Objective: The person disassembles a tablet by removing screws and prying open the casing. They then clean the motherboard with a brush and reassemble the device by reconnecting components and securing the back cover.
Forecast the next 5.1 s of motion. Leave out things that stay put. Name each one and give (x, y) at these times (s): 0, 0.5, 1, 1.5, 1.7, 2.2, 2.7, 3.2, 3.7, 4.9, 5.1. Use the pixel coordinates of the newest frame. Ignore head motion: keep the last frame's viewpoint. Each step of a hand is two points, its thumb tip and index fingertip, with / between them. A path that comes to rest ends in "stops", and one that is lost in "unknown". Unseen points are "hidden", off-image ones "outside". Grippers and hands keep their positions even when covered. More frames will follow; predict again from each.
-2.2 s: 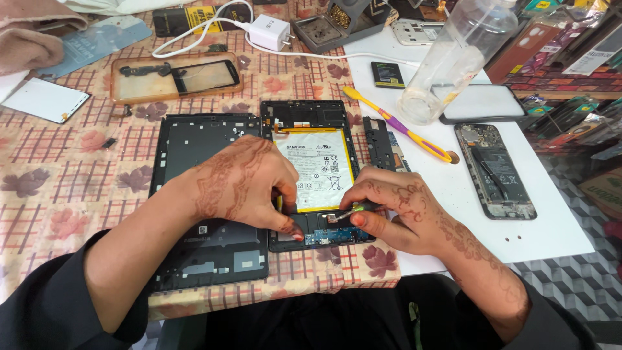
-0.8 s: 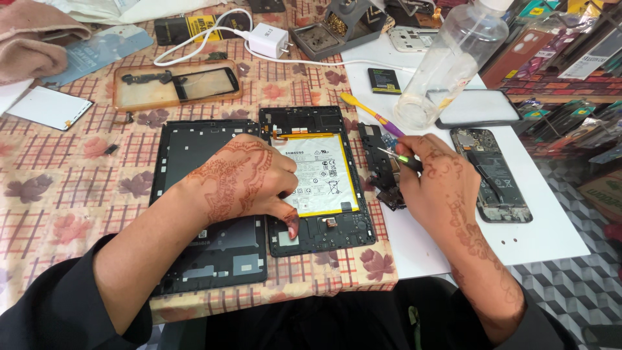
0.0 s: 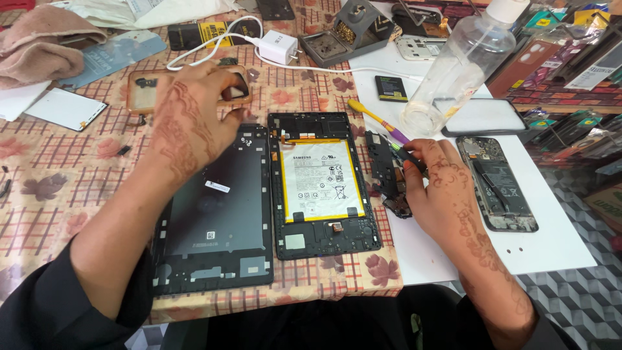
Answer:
yellow and purple toothbrush: (398, 135) (398, 135) (398, 135) (398, 135) (400, 134) (388, 131) (390, 140) (380, 129) (386, 118) (389, 150) (387, 139)
blue tablet motherboard: (397, 194) (397, 194) (397, 194) (397, 194) (397, 194) (397, 194) (397, 194) (397, 194) (397, 194) (390, 187) (386, 181)
open tablet chassis with yellow-edged battery: (321, 183) (321, 183) (321, 183) (321, 183) (321, 183) (321, 186) (316, 193) (309, 199) stops
green and black precision screwdriver: (416, 161) (413, 169) (413, 168) (435, 196) stops
black plastic board cover strip: (381, 164) (381, 164) (381, 164) (381, 164) (381, 164) (381, 164) (381, 164) (379, 136) (381, 114) (393, 139) (393, 139)
left hand: (241, 116)/(240, 92) (202, 125)/(218, 121) (200, 122)/(214, 119) (225, 109)/(239, 100) (274, 139)/(264, 106) (285, 172)/(278, 115) (279, 178)/(266, 116) (272, 184)/(263, 126) (273, 183)/(265, 124) (270, 185)/(263, 124) (278, 182)/(281, 106)
right hand: (410, 164)/(410, 147) (410, 174)/(412, 160) (413, 168)/(416, 164) (425, 150)/(426, 133) (426, 146)/(421, 131) (398, 140)/(392, 126) (364, 165)/(394, 119) (368, 145)/(401, 99) (379, 133)/(386, 108) (394, 213)/(372, 145) (391, 205)/(370, 134)

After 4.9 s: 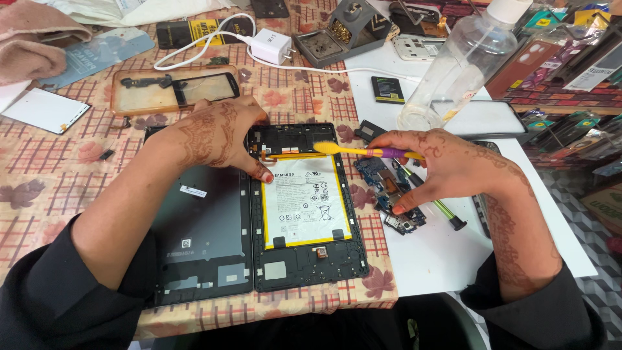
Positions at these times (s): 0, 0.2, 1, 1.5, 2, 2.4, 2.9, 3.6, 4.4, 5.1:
yellow and purple toothbrush: (387, 153) (385, 141) (368, 130) (317, 226) (355, 152) (403, 125) (383, 196) (404, 208) (363, 212) (393, 192)
blue tablet motherboard: (388, 191) (383, 185) (284, 118) (213, 30) (296, 128) (305, 208) (311, 224) stops
open tablet chassis with yellow-edged battery: (305, 203) (306, 204) (312, 203) (308, 190) (299, 124) stops
left hand: (267, 188)/(260, 126) (275, 185)/(278, 108) (261, 138)/(266, 139) (203, 22)/(238, 39) (269, 132)/(279, 123) (288, 212)/(294, 197) (301, 224)/(293, 205) (303, 235)/(298, 207) (299, 236)/(301, 207) (301, 237)/(304, 213)
right hand: (393, 216)/(370, 148) (389, 209)/(368, 136) (337, 216)/(379, 99) (335, 271)/(308, 215) (334, 185)/(345, 140) (401, 132)/(399, 122) (395, 201)/(380, 187) (411, 209)/(397, 198) (381, 216)/(360, 206) (404, 197)/(391, 180)

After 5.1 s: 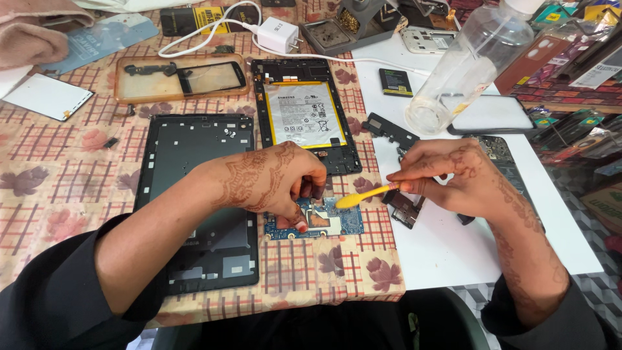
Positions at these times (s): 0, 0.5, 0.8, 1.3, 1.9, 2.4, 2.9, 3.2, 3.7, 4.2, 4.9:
yellow and purple toothbrush: (394, 186) (394, 190) (394, 205) (405, 192) (407, 181) (399, 180) (388, 191) (369, 193) (360, 189) (362, 190) (344, 183)
left hand: (302, 229)/(304, 205) (303, 231)/(306, 204) (302, 231)/(306, 201) (301, 229)/(305, 202) (303, 226)/(306, 200) (302, 228)/(306, 197) (302, 231)/(305, 197) (300, 229)/(303, 198) (302, 224)/(295, 194) (283, 238)/(278, 199) (279, 240)/(270, 199)
right hand: (404, 191)/(392, 174) (408, 193)/(393, 181) (403, 208)/(388, 200) (411, 199)/(399, 193) (416, 188)/(403, 174) (405, 188)/(392, 174) (397, 197)/(382, 183) (380, 201)/(363, 186) (374, 197)/(356, 182) (374, 198)/(359, 183) (355, 191)/(341, 175)

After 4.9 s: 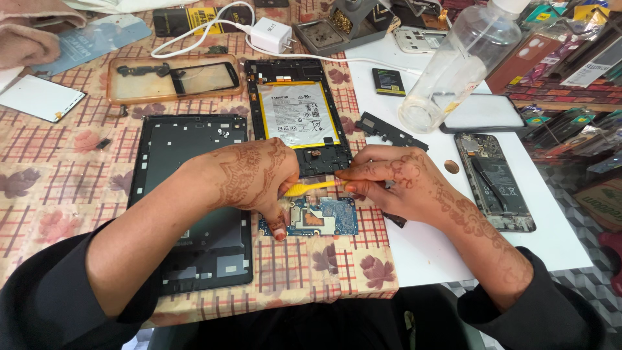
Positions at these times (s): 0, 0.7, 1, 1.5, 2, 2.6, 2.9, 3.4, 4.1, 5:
yellow and purple toothbrush: (340, 183) (352, 201) (359, 200) (364, 196) (353, 203) (345, 209) (367, 207) (340, 209) (323, 211) (336, 189)
blue tablet motherboard: (309, 217) (314, 217) (314, 217) (317, 218) (315, 217) (314, 219) (313, 218) (321, 222) stops
left hand: (276, 241)/(266, 199) (281, 242)/(272, 199) (284, 243)/(272, 201) (285, 243)/(274, 201) (282, 243)/(272, 201) (271, 241)/(271, 198) (264, 233)/(265, 195) (271, 224)/(273, 189) (264, 207)/(273, 188) (276, 239)/(291, 177)
right hand: (351, 190)/(337, 175) (364, 209)/(349, 196) (369, 208)/(356, 191) (373, 204)/(359, 189) (366, 212)/(350, 196) (359, 218)/(342, 200) (378, 215)/(362, 198) (354, 221)/(337, 201) (337, 218)/(318, 202) (342, 203)/(337, 187)

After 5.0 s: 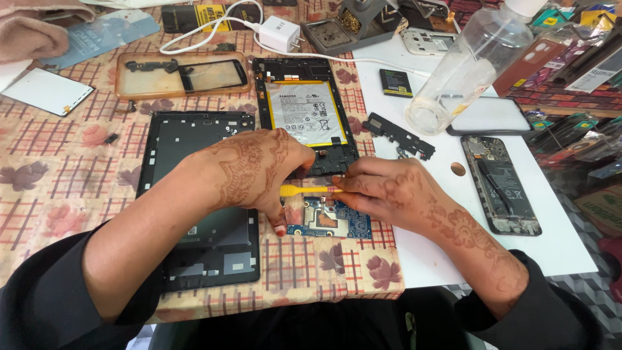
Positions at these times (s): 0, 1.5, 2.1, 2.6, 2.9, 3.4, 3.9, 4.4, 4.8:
yellow and purple toothbrush: (337, 189) (374, 191) (349, 174) (333, 184) (337, 184) (343, 184) (335, 172) (351, 174) (364, 178)
blue tablet motherboard: (324, 218) (321, 205) (323, 205) (324, 206) (326, 205) (323, 206) (322, 208) (325, 209) (327, 212)
left hand: (276, 236)/(293, 175) (289, 222)/(291, 185) (268, 215)/(259, 183) (277, 191)/(276, 175) (281, 194)/(279, 176) (270, 201)/(262, 176) (262, 226)/(252, 193) (277, 213)/(258, 182) (281, 213)/(291, 177)
right hand: (344, 202)/(338, 186) (356, 244)/(350, 211) (367, 190)/(344, 167) (351, 200)/(329, 182) (349, 197)/(331, 181) (360, 192)/(343, 179) (354, 184)/(332, 170) (363, 182)/(349, 170) (385, 181)/(361, 174)

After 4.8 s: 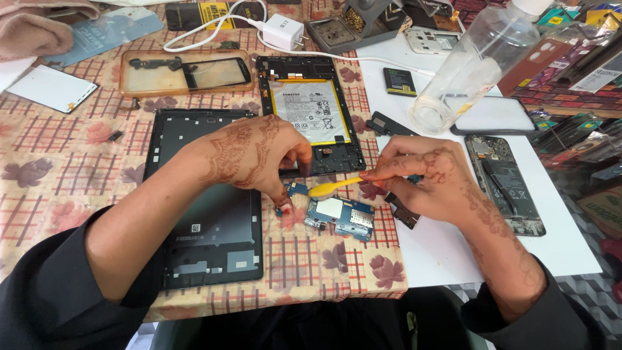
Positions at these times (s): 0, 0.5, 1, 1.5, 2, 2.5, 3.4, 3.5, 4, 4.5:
yellow and purple toothbrush: (366, 178) (369, 172) (372, 197) (383, 197) (406, 185) (400, 184) (400, 171) (397, 170) (411, 178) (413, 182)
left hand: (283, 212)/(294, 176) (293, 202)/(287, 181) (294, 198)/(292, 185) (293, 198)/(309, 186) (289, 196)/(305, 190) (286, 197)/(305, 192) (293, 197)/(309, 190) (294, 197)/(309, 187) (291, 197)/(297, 186) (295, 197)/(288, 190)
right hand: (387, 181)/(364, 173) (389, 175)/(370, 169) (380, 203)/(368, 194) (392, 204)/(379, 192) (416, 194)/(401, 182) (412, 194)/(396, 182) (410, 183)/(398, 171) (410, 179)/(393, 167) (419, 187)/(404, 176) (425, 192)/(411, 181)

